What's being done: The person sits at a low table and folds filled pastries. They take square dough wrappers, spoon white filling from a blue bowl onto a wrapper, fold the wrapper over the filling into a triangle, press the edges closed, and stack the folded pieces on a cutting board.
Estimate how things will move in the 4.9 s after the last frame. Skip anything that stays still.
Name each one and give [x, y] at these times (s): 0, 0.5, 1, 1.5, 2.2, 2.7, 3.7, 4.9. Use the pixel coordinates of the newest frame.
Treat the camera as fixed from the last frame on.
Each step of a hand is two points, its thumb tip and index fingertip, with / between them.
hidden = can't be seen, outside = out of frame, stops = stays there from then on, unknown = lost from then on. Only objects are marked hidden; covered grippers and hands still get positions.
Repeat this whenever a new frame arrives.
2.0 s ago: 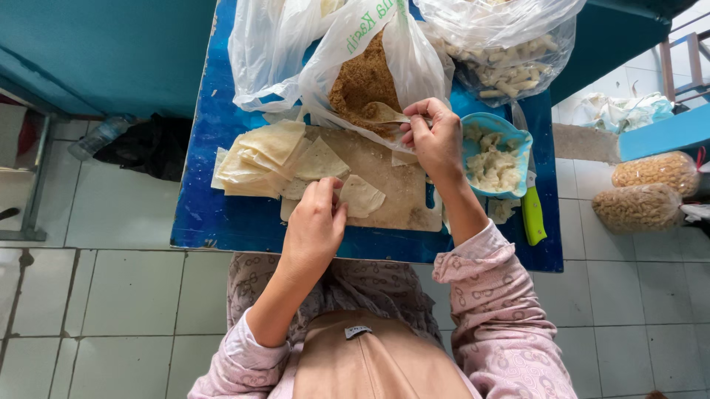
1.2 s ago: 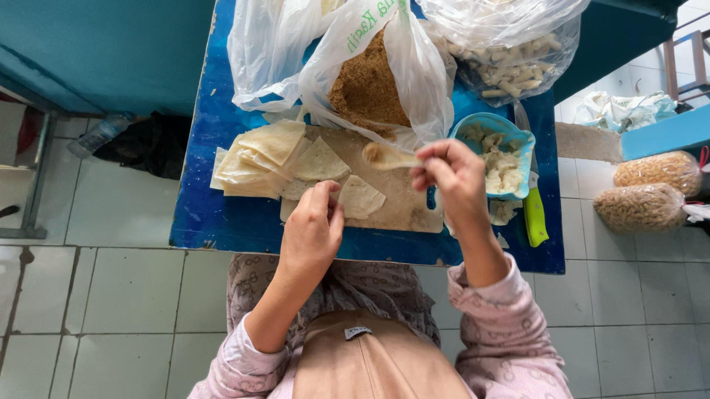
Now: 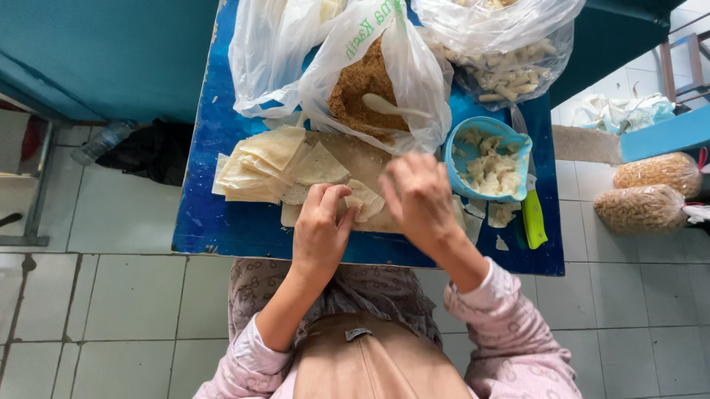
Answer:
left hand: [354, 207]/[347, 191] [355, 211]/[349, 205] [355, 213]/[350, 206] [353, 211]/[353, 195] [351, 225]/[352, 208] [354, 208]/[347, 203] [352, 223]/[350, 214] [343, 224]/[354, 201]
right hand: [383, 179]/[389, 167] [373, 195]/[372, 186] [367, 211]/[371, 202] [371, 218]/[364, 207] [382, 223]/[368, 209] [368, 207]/[369, 201] [365, 220]/[367, 211] [370, 221]/[366, 203]

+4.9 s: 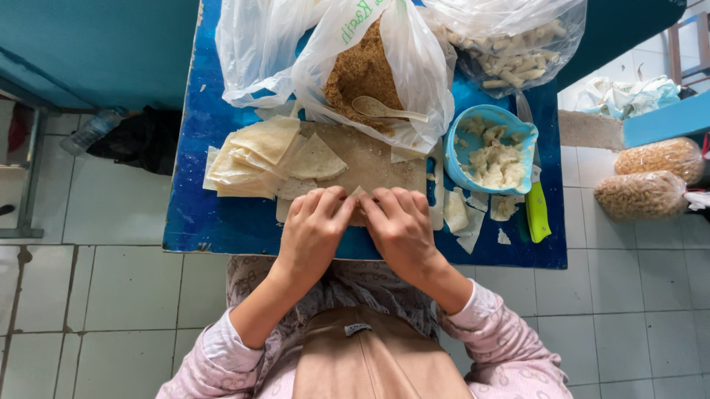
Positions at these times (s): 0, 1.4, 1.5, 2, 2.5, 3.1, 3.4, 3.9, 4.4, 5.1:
small cream plastic spoon: [386, 110] [386, 110] [386, 110] [386, 110] [376, 97] [375, 88] [368, 85] [386, 91] [371, 168] [377, 93]
thin pale dough wrapper: [315, 158] [315, 158] [315, 158] [349, 170] [356, 171] stops
left hand: [341, 217]/[352, 193] [291, 178]/[285, 155] [290, 177]/[287, 158] [297, 168]/[290, 147] [345, 168]/[337, 165] [328, 166]/[323, 147] [326, 163]/[319, 144] [326, 160]/[319, 139] [331, 162]/[324, 138] [344, 165]/[336, 140]

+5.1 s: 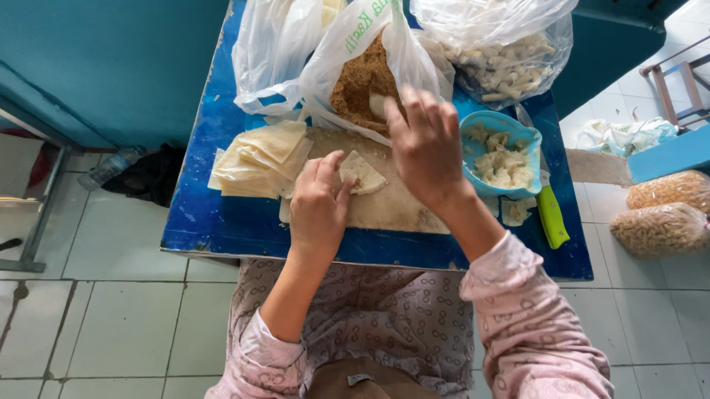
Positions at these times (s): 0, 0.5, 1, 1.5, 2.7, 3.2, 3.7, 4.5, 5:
thin pale dough wrapper: [361, 174] [361, 172] [354, 171] [354, 169] [354, 165] [356, 162] [350, 174] [353, 167] [340, 150]
left hand: [349, 180]/[342, 153] [354, 185]/[352, 183] [352, 185]/[345, 162] [351, 194]/[352, 177] [346, 168]/[337, 168] [341, 180]/[345, 172] [344, 180]/[339, 172] [336, 185]/[344, 158] [270, 167]/[252, 131]
right hand: [395, 130]/[393, 111] [380, 166]/[380, 163] [363, 181]/[366, 166] [372, 192]/[367, 181] [362, 171]/[367, 168] [368, 179]/[365, 170] [364, 186]/[360, 178] [369, 176]/[361, 159] [363, 151]/[360, 139]

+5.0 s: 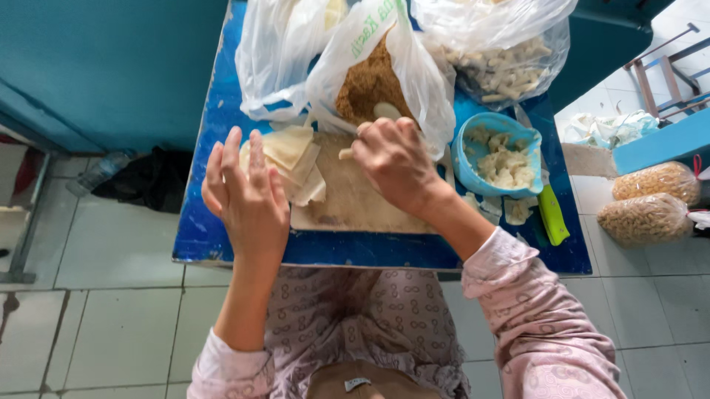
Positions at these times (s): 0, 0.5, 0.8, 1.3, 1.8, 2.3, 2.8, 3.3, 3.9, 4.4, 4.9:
thin pale dough wrapper: hidden hidden hidden [328, 110] [327, 164] [345, 165] [356, 167] [357, 168] hidden hidden [360, 153]
thin pale dough wrapper: hidden hidden hidden hidden hidden hidden hidden hidden [349, 158] [347, 182] [358, 206]
left hand: [275, 171]/[256, 136] [260, 176]/[246, 165] [268, 176]/[250, 165] [285, 159]/[309, 148] [292, 166]/[327, 148] [315, 170]/[328, 150] [340, 176]/[325, 150] [337, 170]/[329, 135] [322, 176]/[347, 157] [320, 178]/[342, 164] [358, 214]/[340, 184]
right hand: [366, 152]/[363, 141] [469, 1]/[461, 0] [293, 164]/[301, 150] [343, 136]/[341, 125] [330, 188]/[334, 174] [361, 151]/[361, 149] [369, 158]/[359, 130] [370, 180]/[369, 169] [349, 187]/[356, 176] [371, 176]/[367, 181] [392, 205]/[395, 184]

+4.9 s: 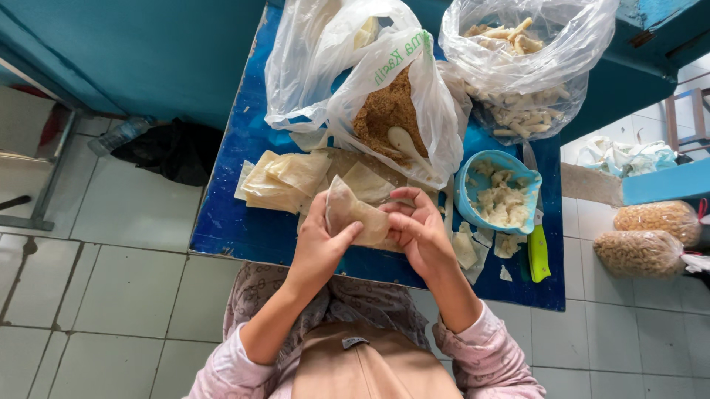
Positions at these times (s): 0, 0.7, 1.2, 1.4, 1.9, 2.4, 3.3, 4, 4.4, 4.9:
thin pale dough wrapper: [359, 217] [355, 193] stops
thin pale dough wrapper: hidden [329, 173] [353, 208] [360, 205] [374, 260] [369, 224] hidden hidden [356, 210] [356, 210]
thin pale dough wrapper: hidden hidden hidden hidden hidden hidden [295, 170] [359, 239] [364, 244] [356, 227]
left hand: [359, 222]/[346, 191] [325, 180]/[324, 164] [353, 207]/[353, 210] [345, 212]/[352, 215] [363, 255]/[371, 238] [349, 228]/[347, 222] [287, 204]/[282, 199] [349, 238]/[348, 231] [358, 249]/[354, 235] [336, 225]/[323, 213]
right hand: [391, 217]/[397, 197] [376, 190]/[379, 171] [371, 203]/[364, 196] [381, 213]/[378, 202] [408, 260]/[392, 236] [386, 223]/[385, 219] [304, 187]/[310, 176] [366, 240]/[360, 227] [375, 239]/[375, 234] [362, 215]/[367, 206]

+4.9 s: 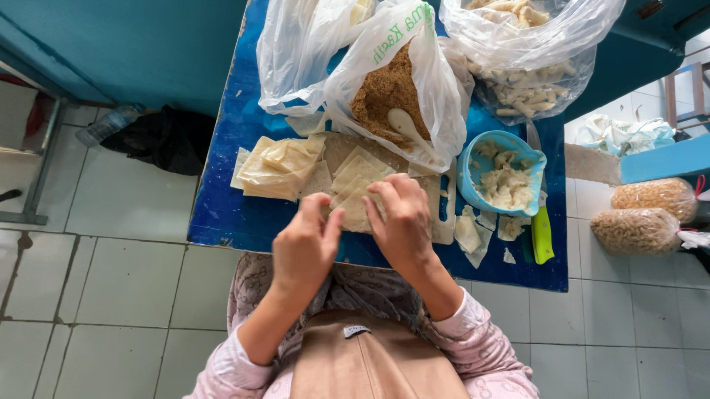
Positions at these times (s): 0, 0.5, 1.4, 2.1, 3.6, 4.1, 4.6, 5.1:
thin pale dough wrapper: [317, 180] [294, 201] [338, 223] [357, 217] stops
thin pale dough wrapper: hidden hidden [330, 245] [381, 225] [357, 233] stops
left hand: [336, 211]/[323, 200] [290, 213]/[308, 207] [322, 230]/[339, 218] [344, 244]/[353, 226] [347, 222]/[342, 209] [330, 221]/[318, 201] [322, 217]/[309, 197] [325, 218]/[312, 197]
right hand: [362, 201]/[367, 191] [318, 217]/[317, 209] [338, 263]/[334, 238] [370, 241]/[375, 235] [368, 221]/[372, 212] [475, 215]/[494, 198] [484, 217]/[489, 205] [475, 211]/[481, 199]

